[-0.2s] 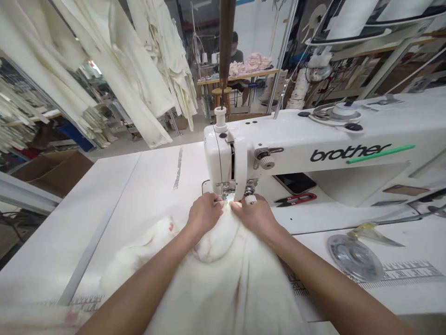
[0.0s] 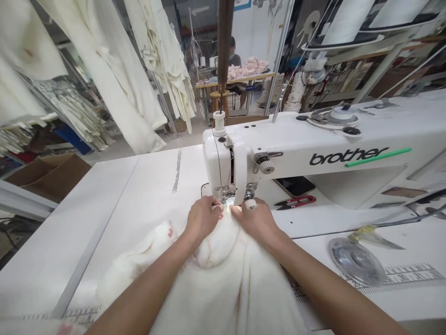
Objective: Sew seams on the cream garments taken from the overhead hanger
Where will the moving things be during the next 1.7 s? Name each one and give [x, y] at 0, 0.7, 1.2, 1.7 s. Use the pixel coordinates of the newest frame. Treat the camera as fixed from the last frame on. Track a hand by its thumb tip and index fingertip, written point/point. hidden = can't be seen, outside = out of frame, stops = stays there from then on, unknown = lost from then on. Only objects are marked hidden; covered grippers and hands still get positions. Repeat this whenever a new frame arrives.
cream garment with pink print: [220, 277] [220, 262] [220, 271] [222, 275]
left hand: [218, 207]/[221, 211] [219, 206]/[221, 207] [217, 202]/[219, 201] [216, 203]/[219, 202]
right hand: [238, 206]/[238, 211] [236, 203]/[237, 210] [235, 202]/[236, 208] [242, 198]/[241, 207]

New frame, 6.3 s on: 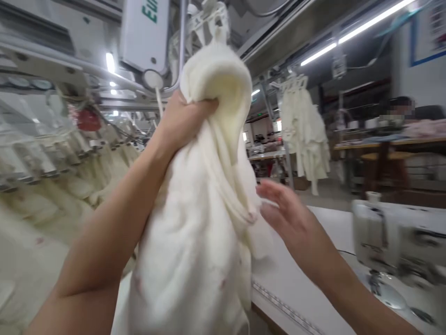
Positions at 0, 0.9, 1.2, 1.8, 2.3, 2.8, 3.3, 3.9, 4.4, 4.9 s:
cream garment with pink print: hidden [332, 321] [335, 323] outside outside outside outside outside outside outside
right hand: [263, 212]/[261, 194] [347, 284]/[343, 300] [360, 288]/[346, 279] [355, 293]/[362, 309] [356, 296]/[358, 307] [386, 294]/[381, 302] [392, 301]/[397, 310] [404, 304]/[405, 310] [405, 304]/[407, 311] [398, 296]/[405, 309]

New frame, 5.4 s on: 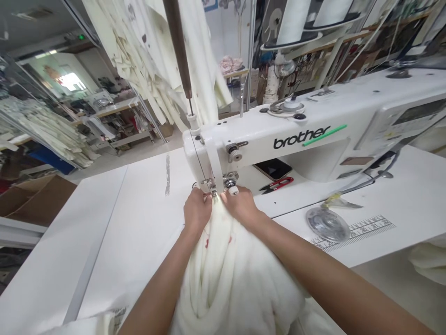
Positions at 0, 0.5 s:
cream garment with pink print: [230, 272] [232, 260]
right hand: [222, 192]/[225, 196] [232, 185]/[228, 195]

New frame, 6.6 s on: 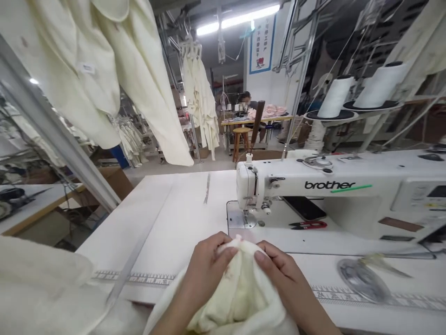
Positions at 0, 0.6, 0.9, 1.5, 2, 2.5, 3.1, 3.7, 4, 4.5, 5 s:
cream garment with pink print: [233, 298] [273, 320] [269, 329] [250, 321] [252, 288] [252, 279] [253, 271] [252, 281] [251, 280] [253, 275] [253, 251]
left hand: [236, 247]/[240, 251] [267, 270]/[275, 273] [258, 279]/[269, 284] [237, 256]/[236, 249] [251, 235]/[249, 237] [243, 219]/[243, 222] [243, 216]/[245, 219] [241, 215]/[242, 218] [241, 214]/[241, 216] [241, 213]/[243, 213] [241, 214]/[243, 213]
right hand: [255, 250]/[253, 264] [279, 267]/[284, 277] [264, 276]/[267, 285] [249, 269]/[248, 267] [256, 233]/[259, 238] [255, 220]/[256, 224] [257, 217]/[258, 222] [255, 218]/[257, 221] [254, 215]/[256, 219] [255, 215]/[256, 219] [267, 206]/[257, 209]

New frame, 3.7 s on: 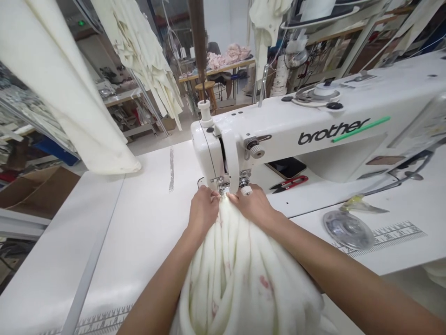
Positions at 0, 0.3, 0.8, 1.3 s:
cream garment with pink print: [238, 272] [238, 269] [239, 261] [235, 237]
right hand: [232, 194]/[234, 196] [230, 190]/[233, 194] [231, 190]/[233, 194] [244, 180]/[232, 184]

